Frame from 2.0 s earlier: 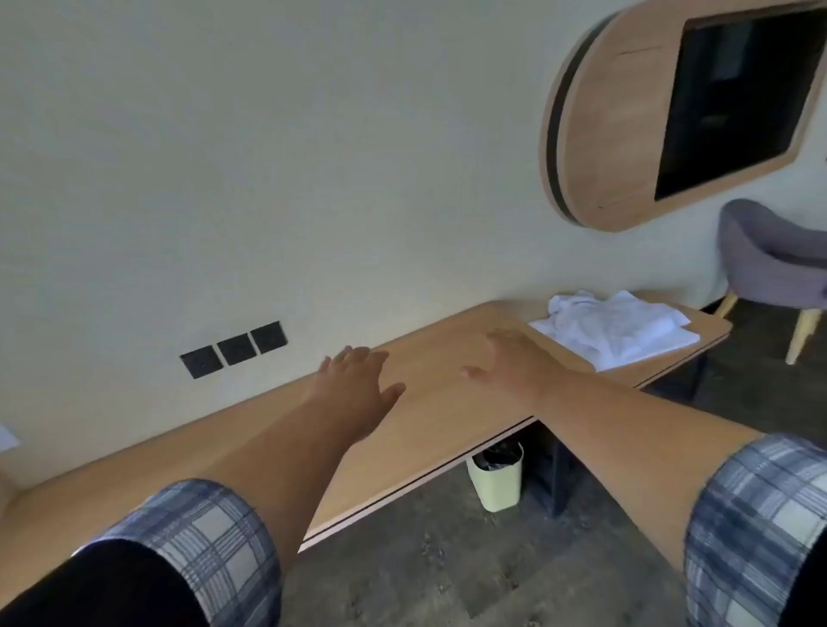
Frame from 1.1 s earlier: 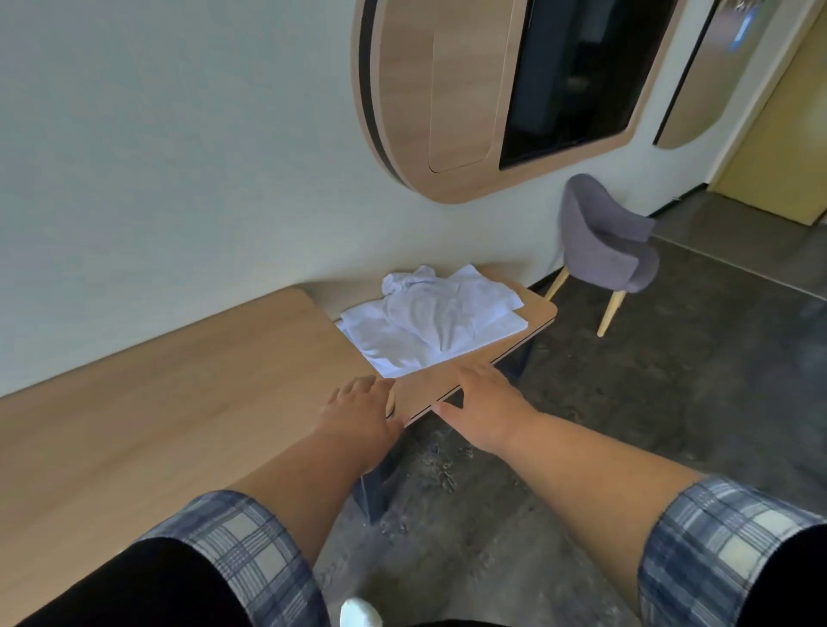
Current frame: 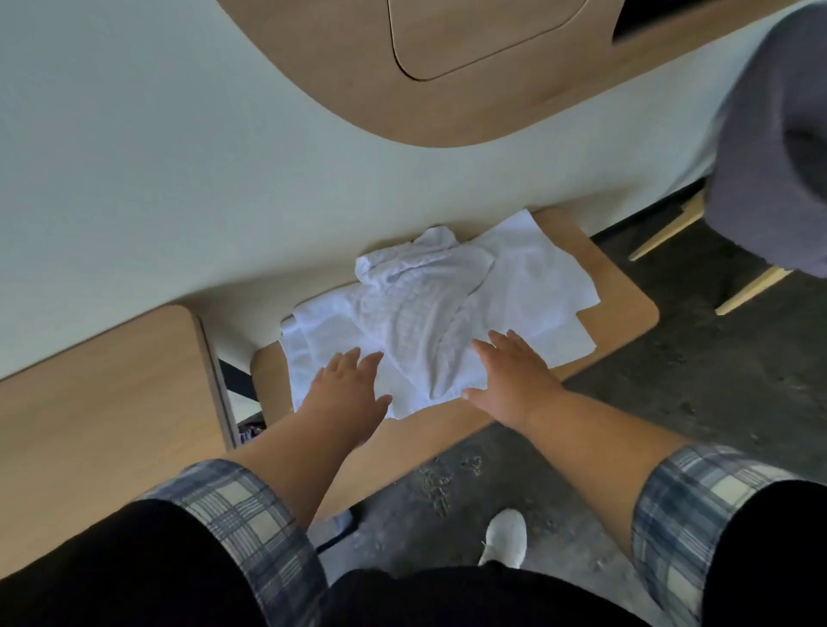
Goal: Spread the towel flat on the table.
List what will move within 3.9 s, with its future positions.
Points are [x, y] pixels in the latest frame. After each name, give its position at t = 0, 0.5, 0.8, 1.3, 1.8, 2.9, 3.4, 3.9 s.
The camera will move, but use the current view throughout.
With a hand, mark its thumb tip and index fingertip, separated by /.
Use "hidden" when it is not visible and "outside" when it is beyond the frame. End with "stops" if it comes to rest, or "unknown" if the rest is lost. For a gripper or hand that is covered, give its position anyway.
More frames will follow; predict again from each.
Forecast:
white grid-textured hotel towel: [421, 306] [421, 306] [420, 290] [427, 281] [449, 284] outside hidden hidden
left hand: [387, 391]/[375, 345] [407, 334]/[377, 304] [408, 327]/[396, 322] [416, 306]/[397, 322] [434, 267]/[431, 235] unknown
right hand: [460, 387]/[475, 335] [436, 339]/[446, 325] [427, 330]/[435, 329] [448, 312]/[453, 298] [456, 263]/[455, 244] unknown

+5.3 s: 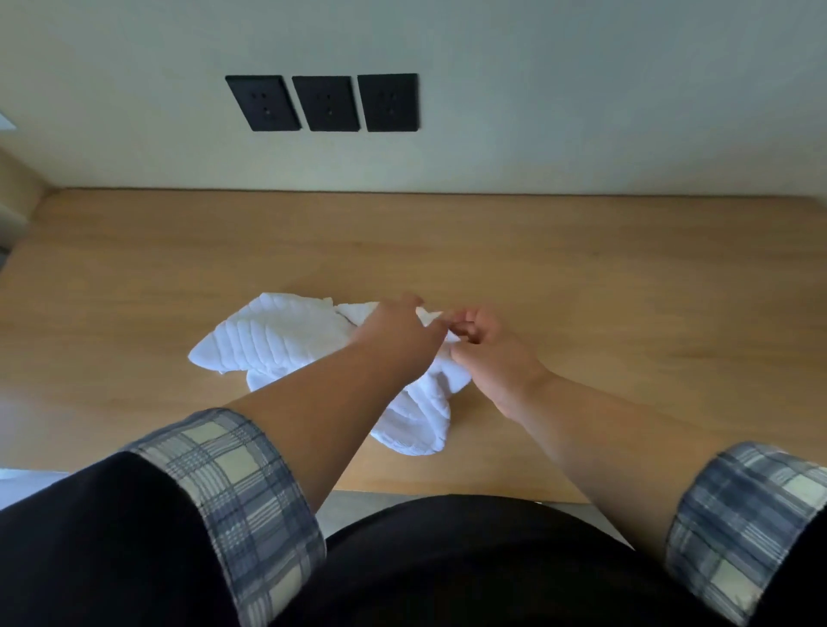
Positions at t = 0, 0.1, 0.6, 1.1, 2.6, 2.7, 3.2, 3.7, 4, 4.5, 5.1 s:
white grid-textured hotel towel: [333, 349] [337, 346] [363, 356] [398, 299] [394, 312] [397, 314] [373, 321] [373, 322] [397, 308] [501, 308] [549, 341]
left hand: [448, 307]/[420, 305] [470, 318]/[434, 344] [457, 313]/[449, 336] [489, 332]/[501, 305] [362, 348]/[380, 305] [372, 342]/[388, 299] [453, 317]/[426, 316] [425, 330]/[445, 309] [503, 330]/[482, 309] [637, 325]/[600, 296] [630, 375]/[631, 346]
right hand: [451, 348]/[443, 319] [450, 358]/[443, 327] [457, 294]/[445, 326] [528, 255]/[518, 214] [433, 394]/[443, 363] [449, 354]/[457, 336] [443, 357]/[438, 345] [444, 255]/[424, 286] [491, 265]/[473, 288] [647, 265]/[657, 251] [702, 307]/[698, 299]

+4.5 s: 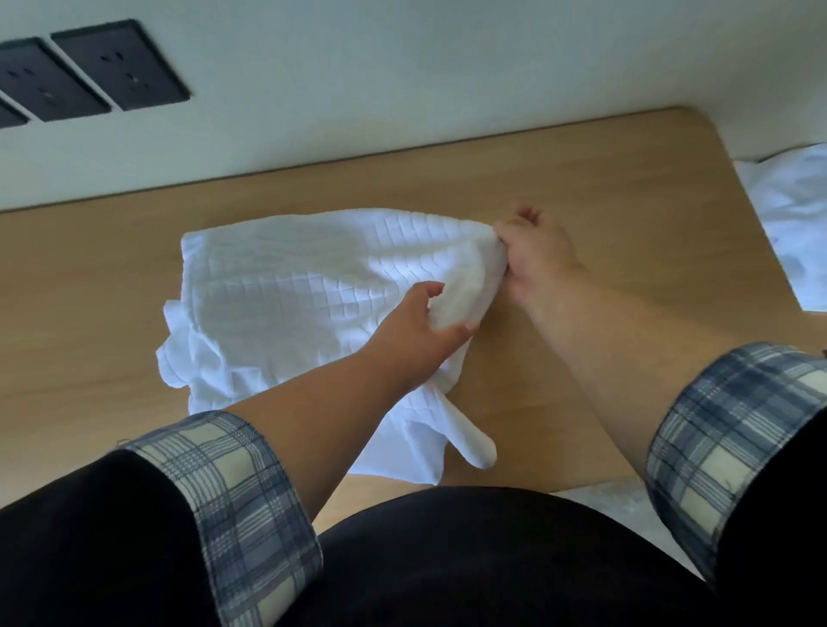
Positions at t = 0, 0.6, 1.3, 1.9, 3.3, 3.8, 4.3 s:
white grid-textured hotel towel: [333, 317] [409, 336] [425, 343] [403, 336] [428, 303] [442, 310] [389, 289]
left hand: [476, 315]/[445, 280] [500, 356]/[503, 320] [482, 231]/[473, 196] [480, 232]/[477, 225] [473, 384]/[467, 334] [429, 355]/[418, 304] [265, 331]/[273, 343]
right hand: [497, 230]/[506, 211] [571, 263]/[568, 252] [492, 358]/[507, 303] [493, 352]/[506, 302] [536, 323]/[552, 273] [480, 330]/[502, 302] [253, 331]/[236, 289]

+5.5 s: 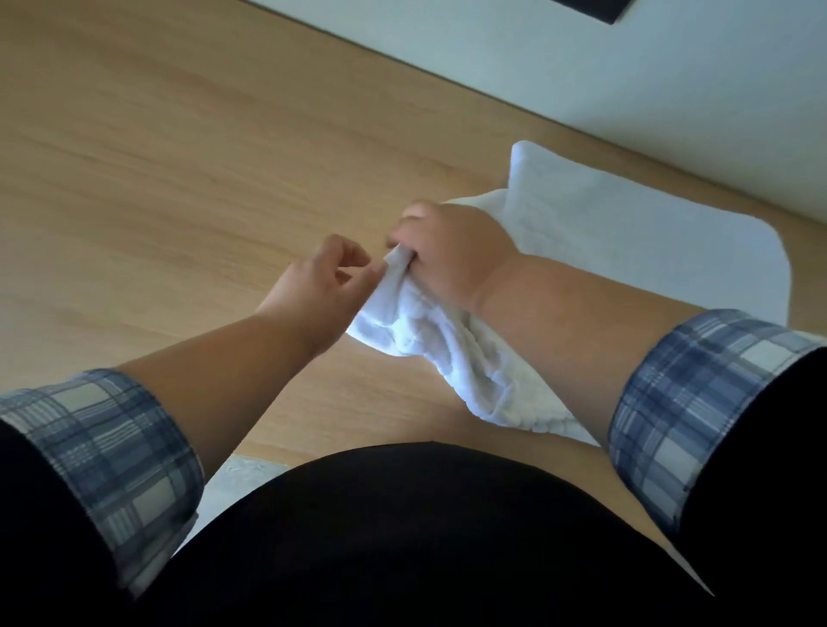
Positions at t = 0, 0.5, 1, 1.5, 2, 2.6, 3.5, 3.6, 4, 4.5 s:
white grid-textured hotel towel: [569, 278] [522, 323] [537, 325] [460, 313] [487, 285] [514, 326] [519, 319] [523, 316] [484, 300] [476, 291]
left hand: [383, 262]/[370, 268] [371, 285]/[388, 278] [377, 324]/[388, 309] [296, 358]/[311, 328] [215, 320]/[200, 310] [280, 422]/[293, 391] [316, 387]/[301, 334] [313, 315]/[316, 273] [332, 183]/[323, 123] [383, 227]/[397, 178]
right hand: [409, 257]/[398, 259] [453, 226]/[451, 212] [509, 120]/[510, 133] [383, 79]/[381, 83] [334, 244]/[330, 220] [325, 410]/[337, 395] [365, 354]/[370, 320] [354, 303]/[364, 266] [327, 296]/[367, 221] [376, 261]/[416, 212]

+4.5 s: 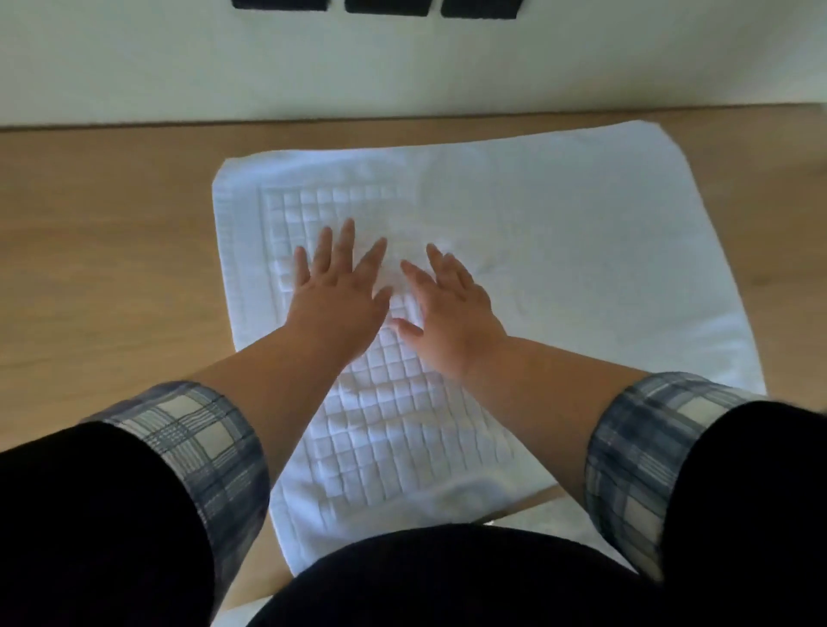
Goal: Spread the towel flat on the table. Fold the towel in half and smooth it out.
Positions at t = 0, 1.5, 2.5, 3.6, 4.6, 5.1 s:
white grid-textured hotel towel: [498, 304] [489, 296] [472, 299] [520, 292] stops
left hand: [385, 283]/[375, 233] [530, 270]/[500, 217] [643, 291]/[625, 243] [611, 446]/[599, 386] [462, 483]/[433, 426] [621, 434]/[609, 391]
right hand: [393, 318]/[407, 256] [501, 213]/[491, 184] [616, 166]/[628, 135] [606, 374]/[604, 332] [554, 457]/[557, 392] [699, 428]/[681, 389]

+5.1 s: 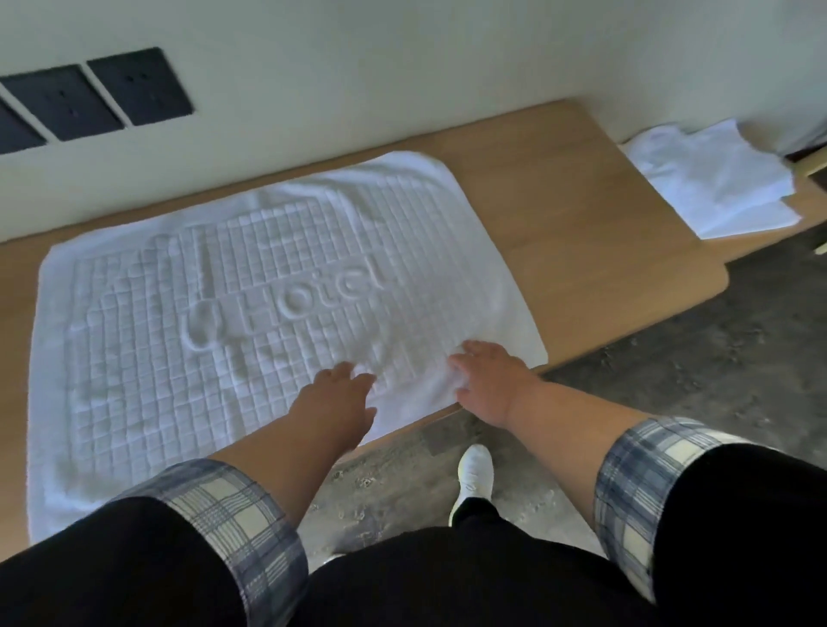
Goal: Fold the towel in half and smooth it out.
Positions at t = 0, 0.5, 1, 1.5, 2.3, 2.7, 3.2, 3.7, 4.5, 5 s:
white grid-textured hotel towel: [284, 304] [301, 298] [308, 294] [284, 308] [285, 315] [255, 338] [228, 362] [227, 365] [277, 364] [302, 376]
left hand: [375, 403]/[371, 370] [512, 344]/[513, 329] [538, 293]/[508, 288] [479, 294]/[491, 282] [439, 276]/[452, 274] [336, 309]/[349, 299] [116, 395]/[136, 375] [10, 500]/[28, 482] [149, 450]/[119, 398] [111, 360]/[125, 329]
right hand: [458, 384]/[448, 354] [531, 303]/[530, 282] [504, 281]/[505, 290] [438, 167]/[431, 166] [427, 157]/[410, 140] [313, 167]/[309, 135] [100, 205]/[87, 149] [49, 307]/[31, 267] [171, 297]/[190, 257] [270, 258]/[275, 242]

